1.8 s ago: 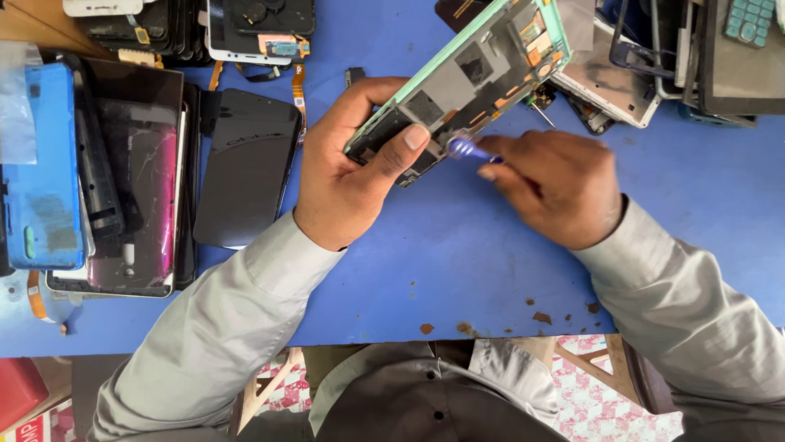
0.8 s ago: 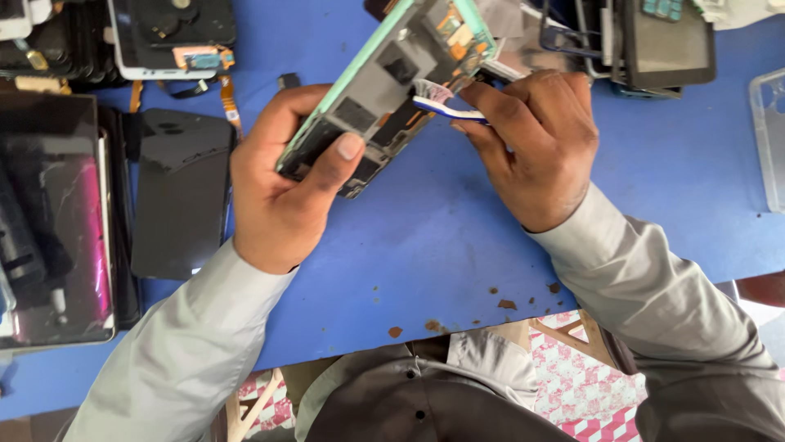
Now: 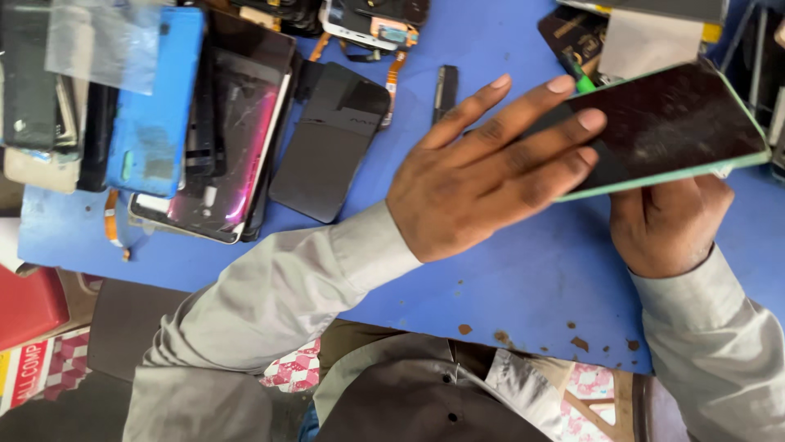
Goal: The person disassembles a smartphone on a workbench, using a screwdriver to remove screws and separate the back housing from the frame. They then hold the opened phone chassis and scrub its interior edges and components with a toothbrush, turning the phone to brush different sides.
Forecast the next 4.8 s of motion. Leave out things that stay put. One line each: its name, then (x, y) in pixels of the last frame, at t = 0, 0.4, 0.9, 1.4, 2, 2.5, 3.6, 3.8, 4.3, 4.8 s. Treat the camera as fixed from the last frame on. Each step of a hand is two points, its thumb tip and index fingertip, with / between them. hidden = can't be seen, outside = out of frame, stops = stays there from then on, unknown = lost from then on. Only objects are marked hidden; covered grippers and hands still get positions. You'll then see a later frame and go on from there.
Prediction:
opened mint-green smartphone: (644, 133) (636, 152) (577, 96) (564, 110) (555, 114) (560, 120) (562, 112) (561, 112) (570, 109) (572, 111)
blue and white toothbrush: hidden hidden (643, 146) (603, 160) (608, 153) (606, 159) (584, 167) (584, 168) (609, 157) (598, 167)
left hand: (546, 185)/(580, 154) (540, 202)/(599, 171) (518, 149)/(532, 102) (516, 145)/(525, 107) (506, 146)/(516, 104) (515, 149)/(523, 111) (512, 144)/(522, 106) (510, 144)/(520, 107) (514, 144)/(527, 107) (523, 147)/(538, 110)
right hand: (622, 147)/(623, 124) (621, 160)/(628, 125) (621, 159)/(620, 157) (594, 171)/(627, 138) (653, 149)/(689, 85) (661, 144)/(698, 75) (578, 184)/(629, 134) (577, 183)/(627, 134) (595, 172)/(607, 159) (595, 168)/(602, 161)

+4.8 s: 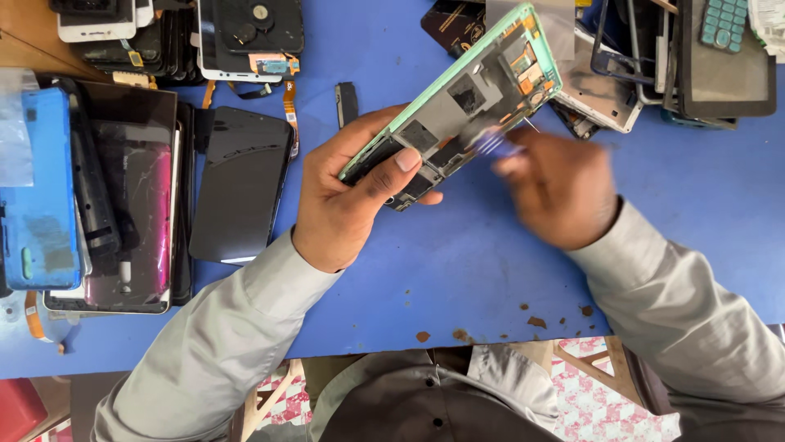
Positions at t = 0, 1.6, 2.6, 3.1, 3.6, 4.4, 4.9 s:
opened mint-green smartphone: (451, 108) (452, 117) (425, 98) (432, 99) (430, 107) (396, 79) (401, 64)
blue and white toothbrush: (505, 150) (568, 99) hidden hidden hidden hidden (509, 99)
left hand: (410, 155)/(424, 112) (414, 163)/(430, 122) (391, 131)/(407, 87) (399, 133)/(418, 92) (396, 141)/(416, 98) (360, 116)/(380, 78) (359, 104)/(381, 69)
right hand: (501, 152)/(509, 143) (552, 122)/(549, 121) unknown

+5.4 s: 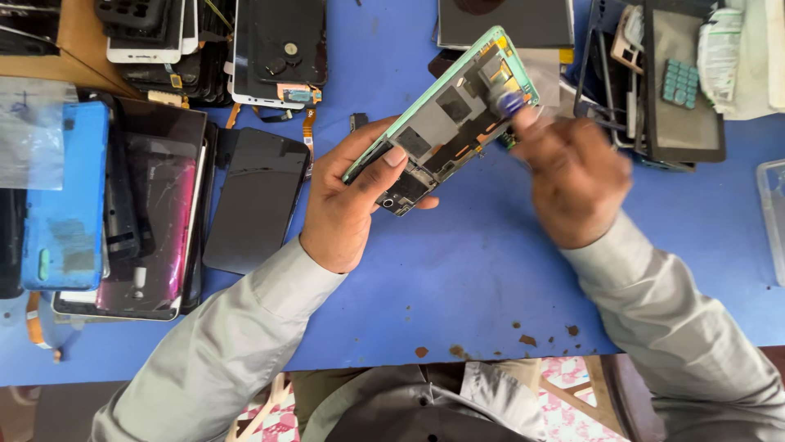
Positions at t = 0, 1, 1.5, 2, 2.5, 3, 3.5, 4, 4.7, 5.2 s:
opened mint-green smartphone: (444, 120) (458, 138) (455, 135) (452, 141) (451, 145) (455, 144) (465, 148) (453, 140) (454, 143) (462, 144)
blue and white toothbrush: (514, 108) (477, 143) (497, 121) (484, 132) (480, 134) (472, 141) (449, 167) (483, 128) (472, 140) (500, 122)
left hand: (397, 150)/(418, 124) (417, 164)/(435, 135) (417, 166)/(437, 132) (419, 164)/(437, 134) (421, 169)/(438, 135) (420, 164)/(438, 136) (415, 164)/(444, 140) (409, 161)/(433, 131) (411, 163)/(436, 135) (427, 180)/(449, 137)
right hand: (524, 136)/(517, 119) (498, 163)/(490, 145) (520, 160)/(495, 135) (519, 160)/(503, 129) (511, 161)/(495, 137) (502, 169)/(482, 143) (496, 184)/(467, 166) (517, 163)/(501, 134) (506, 167)/(490, 149) (515, 163)/(507, 134)

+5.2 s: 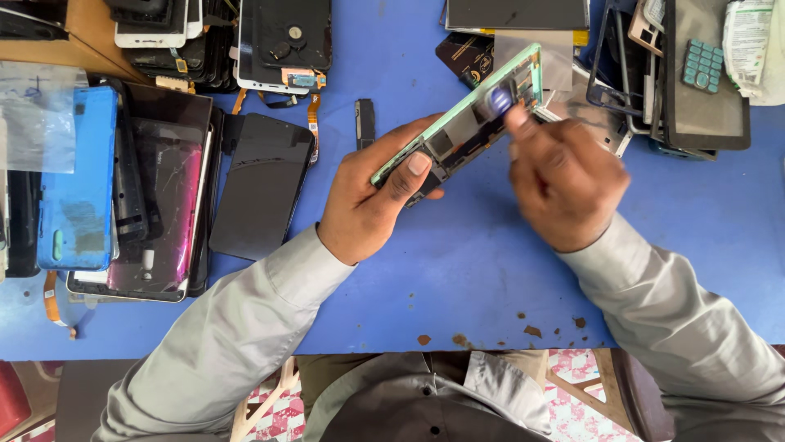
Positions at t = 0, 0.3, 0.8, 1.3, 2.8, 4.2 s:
blue and white toothbrush: (503, 103) (454, 156) (472, 161) (522, 112) (510, 115) (456, 163)
left hand: (423, 162)/(449, 119) (444, 169)/(449, 123) (446, 175)/(452, 121) (446, 174)/(448, 126) (445, 169)/(446, 117) (433, 163)/(447, 112)
right hand: (519, 147)/(509, 115) (503, 171)/(479, 150) (499, 167)/(483, 156) (526, 147)/(521, 124) (520, 149)/(514, 126) (490, 166)/(494, 159)

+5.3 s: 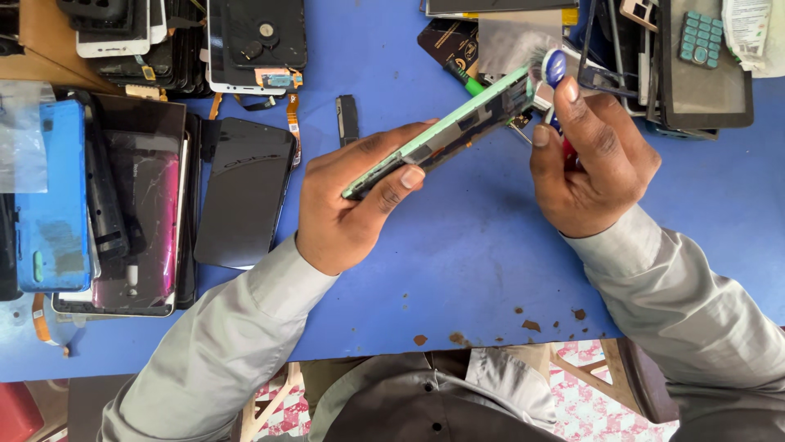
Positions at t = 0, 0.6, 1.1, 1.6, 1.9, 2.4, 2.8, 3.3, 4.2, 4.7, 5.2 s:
opened mint-green smartphone: (444, 135) (419, 94) (413, 95) (422, 99) (426, 103) (427, 101) (429, 98) (436, 102) (445, 108) stops
blue and white toothbrush: (558, 79) (532, 61) (443, 149) (452, 175) (501, 129) (497, 132) (533, 113) (497, 150) (510, 149) (483, 170) (533, 129)
left hand: (419, 173)/(425, 129) (370, 141)/(384, 92) (322, 101)/(372, 85) (306, 95)/(373, 90) (309, 104)/(392, 93) (323, 105)/(383, 94) (330, 105)/(383, 93) (374, 129)/(392, 112) (379, 127)/(404, 128) (371, 128)/(403, 116) (370, 130)/(402, 116)
right hand: (543, 119)/(570, 81) (527, 116)/(543, 73) (480, 172)/(461, 154) (468, 185)/(481, 156) (499, 138)/(510, 123) (497, 146)/(506, 131) (519, 131)/(523, 102) (492, 156)/(489, 133) (499, 150)/(498, 128) (482, 170)/(477, 149) (523, 133)/(531, 110)

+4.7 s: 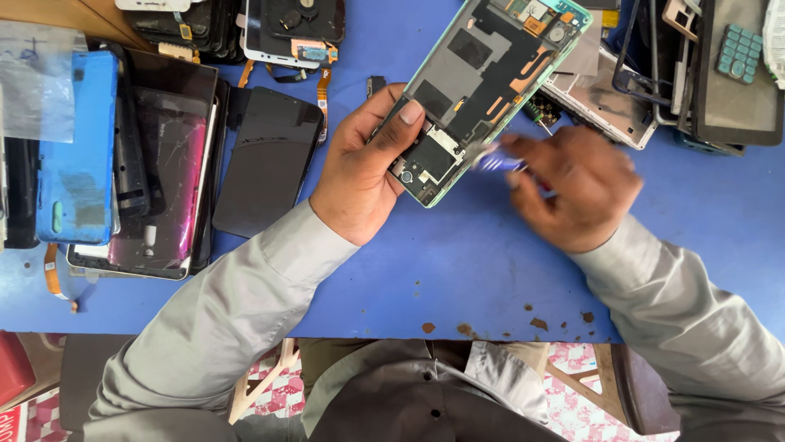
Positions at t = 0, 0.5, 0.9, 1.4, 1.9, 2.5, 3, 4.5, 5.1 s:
opened mint-green smartphone: (481, 91) (482, 96) (490, 104) (488, 102) (479, 96) (428, 78) (407, 84) (408, 101) (409, 94)
blue and white toothbrush: (509, 163) (563, 126) (556, 139) (526, 159) (495, 175) (489, 178) (484, 182) (524, 155) (520, 158)
left hand: (407, 108)/(437, 100) (406, 111)/(437, 101) (408, 116)/(437, 104) (409, 114)/(436, 102) (406, 109)/(431, 96) (399, 103)/(418, 82) (427, 134)/(431, 102) (432, 142)/(437, 117) (433, 145)/(432, 105)
right hand: (508, 163)/(506, 141) (552, 129)/(563, 107) (546, 143)/(555, 125) (539, 148)/(544, 132) (512, 171)/(515, 147) (492, 172)/(494, 148) (496, 173)/(500, 151) (519, 148)/(527, 129) (517, 158)/(523, 139)

